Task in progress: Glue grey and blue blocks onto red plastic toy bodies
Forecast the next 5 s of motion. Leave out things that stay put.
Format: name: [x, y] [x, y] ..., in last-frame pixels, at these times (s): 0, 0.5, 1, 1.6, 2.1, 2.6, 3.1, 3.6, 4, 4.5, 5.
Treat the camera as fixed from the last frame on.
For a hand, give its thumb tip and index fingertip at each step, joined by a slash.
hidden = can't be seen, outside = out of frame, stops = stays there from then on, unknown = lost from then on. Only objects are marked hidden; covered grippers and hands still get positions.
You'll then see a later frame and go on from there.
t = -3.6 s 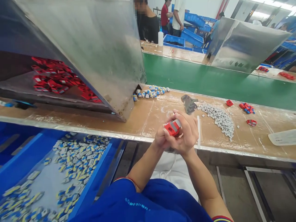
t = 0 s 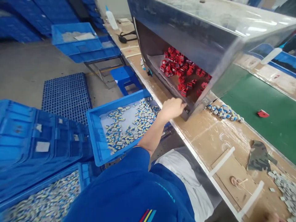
red plastic toy body: hidden hidden hidden [215, 158] [228, 173] stops
cotton swab: [241, 183] [241, 183] [241, 183] [241, 183] [241, 183] [245, 185] [246, 191] [243, 189] [240, 189] [247, 191] [245, 189]

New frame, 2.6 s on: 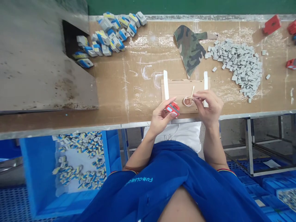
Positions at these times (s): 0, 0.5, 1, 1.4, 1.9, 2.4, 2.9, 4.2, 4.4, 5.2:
red plastic toy body: [173, 110] [175, 108] [175, 108] [175, 109] [176, 108] [174, 108] [174, 108] [177, 110] [177, 110] [180, 115]
cotton swab: [193, 97] [198, 99] [190, 108] [188, 111] [193, 106] [192, 104] stops
small grey block: [214, 69] [214, 69] [214, 69] [214, 69] [214, 69] [214, 69] [210, 72] [182, 114] [182, 113] [182, 120]
left hand: [176, 114]/[177, 100] [178, 114]/[175, 102] [180, 115]/[178, 102] [180, 116]/[178, 103] [179, 114]/[178, 102] [177, 111]/[176, 101] [178, 113]/[176, 101] [181, 119]/[179, 107] [180, 119]/[179, 106] [182, 124]/[183, 108]
right hand: [193, 98]/[192, 97] [202, 98]/[204, 98] [190, 110]/[193, 109] [186, 112]/[187, 112] [194, 109]/[195, 108] [208, 92]/[207, 86] [210, 74]/[209, 72] [184, 113]/[183, 114] [183, 113]/[182, 114] [183, 120]/[184, 121]

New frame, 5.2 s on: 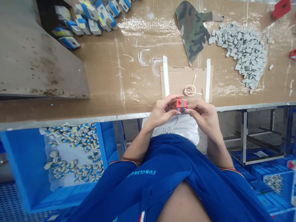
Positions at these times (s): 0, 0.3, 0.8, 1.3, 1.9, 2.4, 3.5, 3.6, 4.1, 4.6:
cotton swab: [195, 93] [195, 93] [195, 93] [195, 93] [195, 93] [195, 93] [195, 93] [195, 93] [196, 92] [199, 85]
left hand: [183, 114]/[184, 98] [183, 116]/[186, 104] [184, 115]/[188, 102] [183, 116]/[187, 106] [184, 116]/[186, 104] [183, 116]/[186, 105] [183, 119]/[187, 108] [183, 119]/[186, 106] [182, 116]/[184, 101] [182, 115]/[183, 100]
right hand: [184, 110]/[185, 111] [184, 112]/[188, 116] [187, 113]/[189, 117] [186, 111]/[188, 119] [185, 114]/[188, 118] [186, 115]/[187, 117] [186, 115]/[189, 119] [187, 114]/[188, 118] [196, 94]/[193, 92] [199, 86]/[197, 86]

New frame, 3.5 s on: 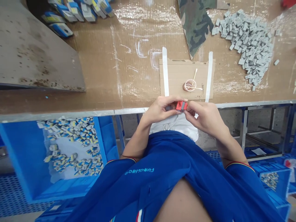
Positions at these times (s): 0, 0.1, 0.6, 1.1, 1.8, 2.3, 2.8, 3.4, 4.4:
red plastic toy body: [181, 106] [180, 106] [179, 101] [179, 101] [179, 101] [178, 101] [178, 101] [179, 101] [175, 103]
cotton swab: [194, 88] [194, 88] [196, 87] [200, 80] [197, 96] [192, 100] [191, 99] [194, 102] [194, 89]
left hand: [182, 115]/[187, 103] [183, 115]/[186, 102] [181, 111]/[184, 96] [182, 111]/[183, 95] [182, 111]/[183, 96] [182, 112]/[183, 96] [182, 110]/[182, 96] [181, 109]/[184, 96] [179, 112]/[179, 98]
right hand: [185, 111]/[188, 116] [186, 109]/[188, 114] [196, 90]/[194, 87] [200, 80]/[198, 80] [203, 96]/[206, 95] [195, 101]/[197, 99] [193, 102]/[195, 101] [196, 104]/[196, 106] [199, 88]/[214, 61]

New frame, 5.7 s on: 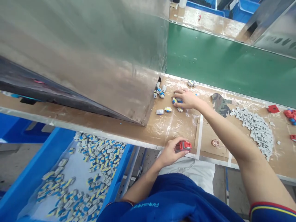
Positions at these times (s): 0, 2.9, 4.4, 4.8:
red plastic toy body: [185, 146] [184, 145] [180, 162] [192, 168]
bunch of blue, yellow and grey blocks: [179, 100] [185, 107] stops
blue, yellow and grey block: hidden hidden [202, 174] [218, 169]
left hand: [189, 152]/[188, 142] [189, 152]/[188, 142] [184, 172]/[184, 153] [198, 180]/[196, 160]
right hand: [173, 104]/[171, 98] [146, 105]/[144, 105] [198, 182]/[195, 164] [219, 178]/[216, 161]

